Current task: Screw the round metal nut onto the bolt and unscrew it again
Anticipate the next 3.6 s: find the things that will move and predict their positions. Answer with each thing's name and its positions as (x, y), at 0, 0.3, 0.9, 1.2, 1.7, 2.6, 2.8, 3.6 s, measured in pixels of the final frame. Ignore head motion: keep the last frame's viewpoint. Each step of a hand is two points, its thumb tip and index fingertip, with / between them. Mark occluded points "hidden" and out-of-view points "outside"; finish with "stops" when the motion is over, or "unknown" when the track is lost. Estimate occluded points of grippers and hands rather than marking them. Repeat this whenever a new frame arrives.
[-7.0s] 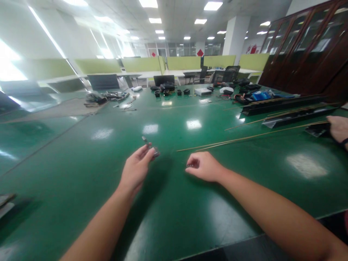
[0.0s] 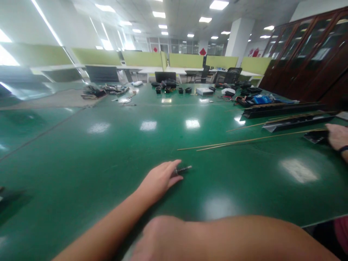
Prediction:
black and silver threaded bolt: (181, 171) (177, 172) (178, 172) (179, 172) (179, 173) (177, 173) (176, 173) (172, 171)
left hand: (181, 178)/(182, 164) (180, 179)/(179, 167) (179, 177)/(182, 166) (179, 177)/(184, 166) (181, 178)/(184, 168) (180, 177)/(182, 168) (179, 177)/(181, 167) (174, 174)/(177, 165)

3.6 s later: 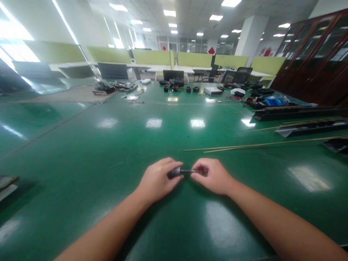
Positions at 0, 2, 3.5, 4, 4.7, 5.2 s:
black and silver threaded bolt: (179, 172) outside outside (112, 195) (175, 164) (188, 170)
left hand: (181, 175)/(183, 166) (130, 198)/(134, 186) unknown
right hand: (194, 175)/(193, 174) (190, 180)/(190, 180) (189, 190)/(188, 187) (189, 191)/(189, 188) (194, 178)/(192, 173) (196, 175)/(191, 167)

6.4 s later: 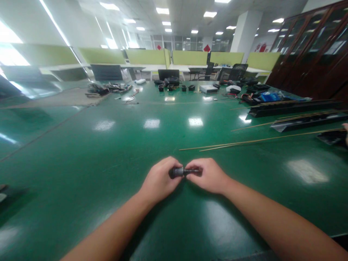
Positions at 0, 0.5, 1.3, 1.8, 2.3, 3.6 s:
black and silver threaded bolt: (182, 173) (181, 172) (181, 172) (180, 172) (178, 171) (175, 169)
left hand: (179, 175)/(181, 170) (179, 175)/(181, 170) (178, 175)/(180, 170) (177, 175)/(179, 170) (176, 174)/(177, 169) (173, 171)/(174, 167)

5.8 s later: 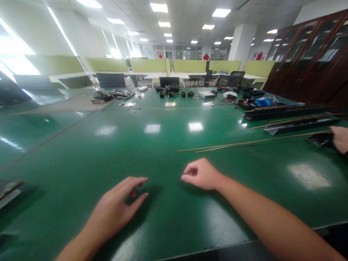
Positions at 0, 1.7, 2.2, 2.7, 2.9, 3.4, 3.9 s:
black and silver threaded bolt: hidden hidden hidden (110, 159) (166, 158) (176, 168) (177, 169)
right hand: (182, 178)/(184, 178) (181, 189)/(179, 185) (181, 188)/(180, 185) (184, 176)/(182, 174) (188, 168)/(185, 165) (191, 169)/(185, 167) (186, 175)/(183, 168)

